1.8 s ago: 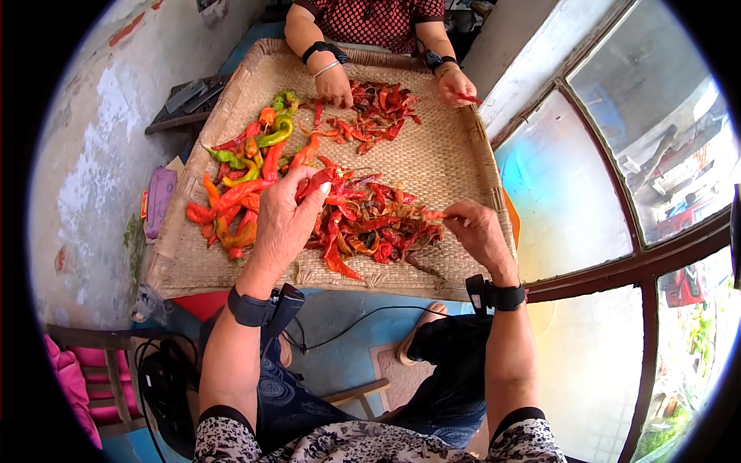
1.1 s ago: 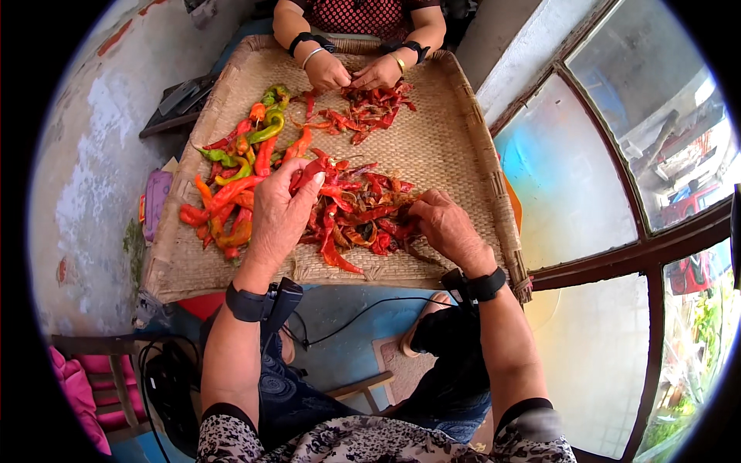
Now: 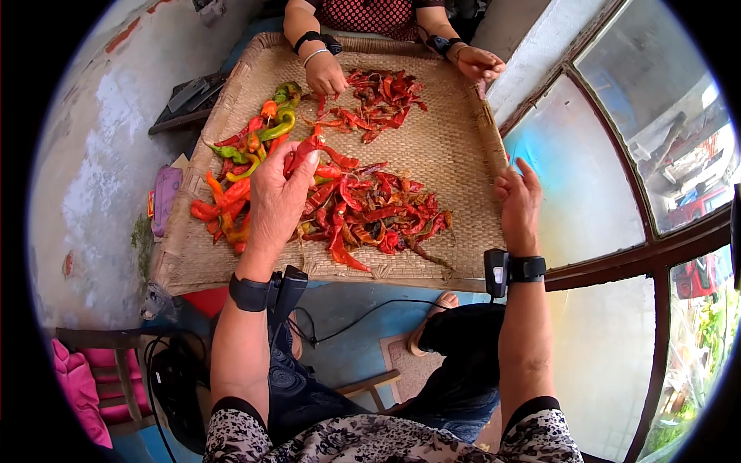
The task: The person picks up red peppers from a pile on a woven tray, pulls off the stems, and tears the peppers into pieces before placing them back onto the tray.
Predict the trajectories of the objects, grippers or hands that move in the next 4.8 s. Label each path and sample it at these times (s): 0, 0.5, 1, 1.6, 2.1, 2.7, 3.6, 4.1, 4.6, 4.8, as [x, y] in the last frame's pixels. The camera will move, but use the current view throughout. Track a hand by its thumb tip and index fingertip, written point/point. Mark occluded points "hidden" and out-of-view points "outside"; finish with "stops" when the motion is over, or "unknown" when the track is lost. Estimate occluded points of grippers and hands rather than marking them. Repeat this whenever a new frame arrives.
large red pepper: [303, 152] [271, 145] [275, 145] [322, 169] [324, 170] [316, 165] [310, 165] [325, 164] stops
bunch of slim red peppers: hidden hidden hidden [433, 211] [505, 175] [542, 175] hidden hidden hidden hidden
bunch of brownish dried peppers: hidden hidden hidden hidden hidden hidden hidden [478, 161] [539, 180] hidden
left hand: [317, 146]/[313, 152] [283, 138]/[286, 142] [284, 141]/[285, 146] [333, 166]/[330, 166] [335, 171]/[330, 171] [325, 164]/[322, 163] [320, 161]/[316, 164] [335, 163]/[332, 163] [344, 161]/[339, 163] [343, 162]/[334, 160]
right hand: [512, 164]/[507, 157] [359, 180]/[351, 152] [368, 176]/[354, 164] [436, 200]/[430, 183] [504, 163]/[494, 163] [544, 174]/[534, 178] [394, 210]/[402, 201] [476, 165]/[470, 171] [529, 177]/[530, 185] [467, 169]/[470, 170]

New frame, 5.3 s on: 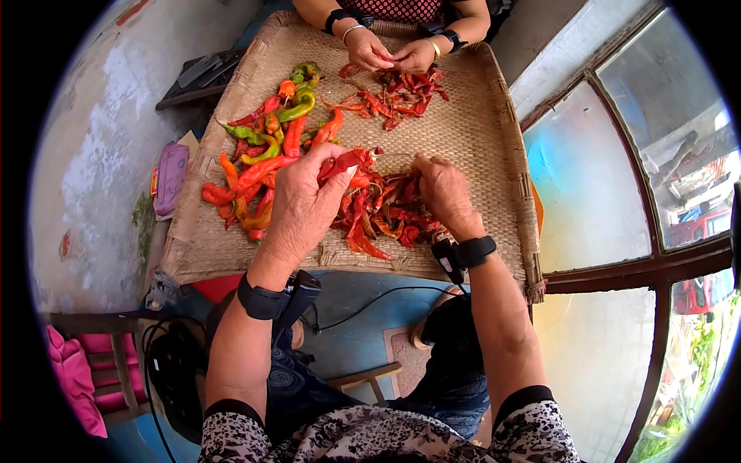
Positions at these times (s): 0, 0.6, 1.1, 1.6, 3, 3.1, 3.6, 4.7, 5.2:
large red pepper: [345, 163] [341, 154] [356, 153] [347, 169] [359, 159] [356, 157] [366, 161] stops
tan dried pepper piece: hidden hidden hidden hidden hidden hidden [470, 171] [479, 205] hidden
left hand: [352, 164]/[346, 156] [352, 155]/[346, 150] [364, 153]/[356, 147] [354, 172]/[350, 161] [369, 160]/[363, 158] [366, 157]/[360, 156] [378, 160]/[370, 160] [367, 167]/[362, 161] [367, 167]/[362, 161]
right hand: [424, 176]/[417, 166] [538, 162]/[548, 151] [438, 181]/[432, 161] [418, 184]/[414, 179] [458, 207]/[452, 200] [468, 198]/[465, 195] [532, 176]/[531, 173] [477, 204]/[483, 202] [477, 208]/[473, 194]

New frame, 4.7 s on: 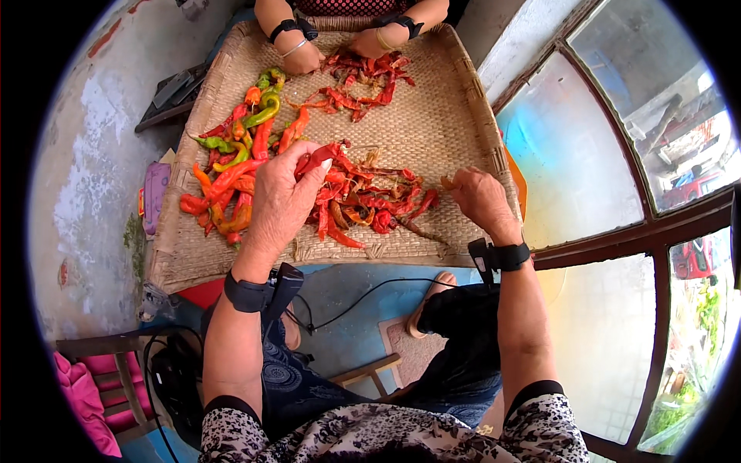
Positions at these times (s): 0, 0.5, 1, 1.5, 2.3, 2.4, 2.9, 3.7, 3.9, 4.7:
large red pepper: [317, 159] [321, 155] [316, 155] [311, 152] [330, 149] [331, 150] [317, 148] [339, 153] [344, 164] [324, 154]
small dark red pepper piece: [426, 201] [426, 201] [424, 182] hidden hidden hidden hidden hidden hidden hidden
left hand: [327, 158]/[323, 153] [328, 158]/[324, 154] [321, 156]/[318, 151] [318, 156]/[311, 147] [335, 151]/[330, 150] [337, 151]/[331, 150] [325, 149]/[319, 149] [346, 156]/[345, 155] [351, 165]/[349, 168] [332, 165]/[339, 152]
right hand: [454, 185]/[459, 182] [452, 188]/[447, 174] [430, 178]/[432, 173] [392, 170]/[392, 168] [524, 154]/[532, 145] [487, 155]/[490, 142] [409, 174]/[403, 170] [515, 150]/[527, 141] [400, 181]/[403, 163] [509, 152]/[515, 144]

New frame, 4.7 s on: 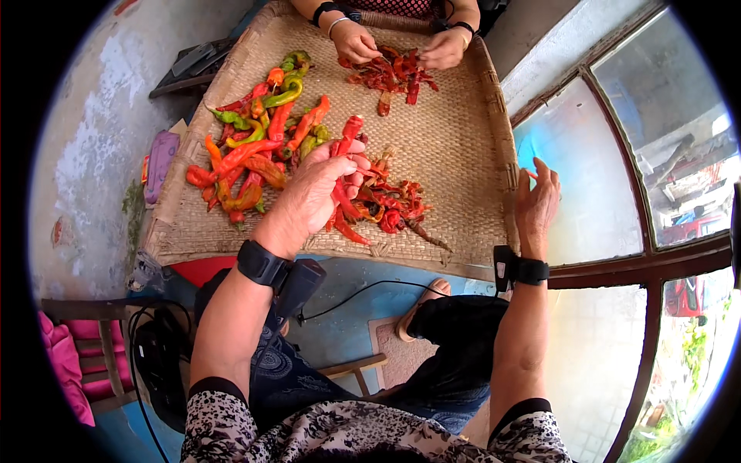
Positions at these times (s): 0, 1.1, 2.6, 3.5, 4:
large red pepper: [345, 145] [344, 185] hidden hidden hidden
left hand: [352, 157]/[360, 145] [353, 145]/[372, 150] [321, 167]/[327, 149] [349, 193]/[347, 175] [345, 182]/[344, 176]
right hand: [525, 170]/[531, 163] [536, 173]/[545, 167] [506, 153]/[519, 138] [438, 157]/[437, 152] [497, 175]/[503, 158]

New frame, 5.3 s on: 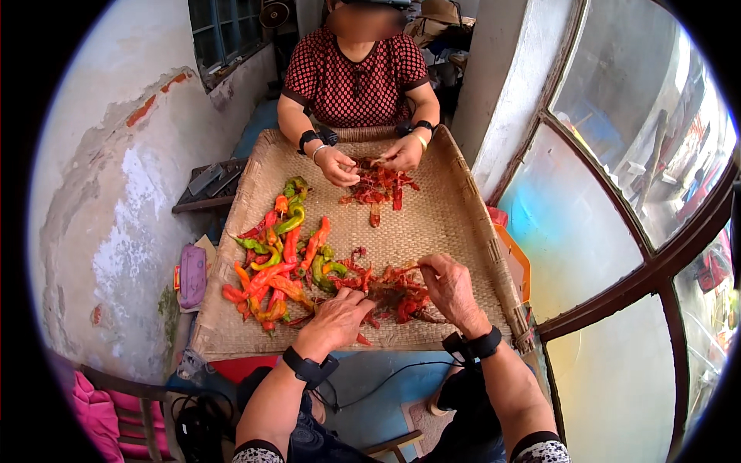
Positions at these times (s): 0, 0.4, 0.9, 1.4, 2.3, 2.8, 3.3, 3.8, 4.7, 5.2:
large red pepper: hidden hidden hidden hidden [367, 276] [354, 267] [352, 264] [358, 270] [338, 264] [335, 267]
straight dried red pepper: hidden hidden hidden hidden hidden hidden [467, 213] [429, 231] stops
left hand: [353, 319]/[372, 301] [350, 324]/[374, 298] [355, 329]/[374, 310] [354, 324]/[365, 317] [379, 282]/[372, 266] [363, 272]/[357, 263] [363, 267]/[359, 266] [369, 273]/[362, 273] [349, 265]/[341, 271] [346, 269]/[338, 271]
right hand: [427, 267]/[423, 263] [504, 239]/[505, 226] [379, 302]/[366, 279] [392, 279]/[389, 271] [398, 284]/[393, 274] [415, 267]/[417, 238] [529, 238]/[531, 226] [391, 261]/[390, 264] [411, 291]/[407, 285] [412, 268]/[414, 264]

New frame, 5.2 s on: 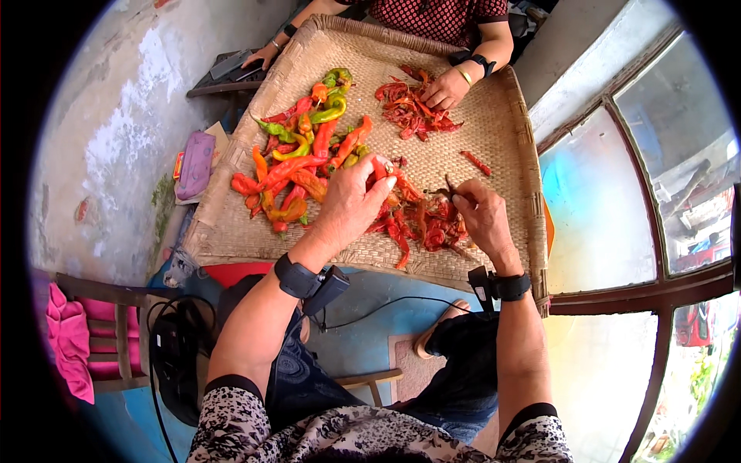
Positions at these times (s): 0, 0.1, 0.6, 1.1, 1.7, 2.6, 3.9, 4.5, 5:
large red pepper: [380, 170] [385, 174] [397, 181] [389, 172] [380, 167] [392, 178] [389, 187] stops
dark maroon dried pepper: [450, 191] [461, 190] [491, 192] [568, 202] hidden hidden hidden hidden hidden
round red pepper piece: [434, 238] [434, 238] [434, 238] [434, 238] [434, 237] [571, 203] hidden hidden hidden
orange dried pepper piece: [471, 230] [471, 230] [471, 230] [471, 230] [471, 230] [471, 230] hidden [533, 192] hidden
left hand: [393, 175]/[381, 175] [397, 180]/[389, 170] [408, 188]/[401, 181] [402, 177]/[387, 176] [393, 174]/[382, 171] [406, 184]/[394, 180] [402, 194]/[398, 182] stops
right hand: [458, 196]/[460, 192] [467, 189]/[469, 187] [500, 183]/[499, 185] [574, 198]/[570, 199] [439, 232]/[438, 221] [566, 201]/[570, 195] [469, 223]/[464, 211] [539, 186]/[544, 187] [530, 199]/[540, 185]

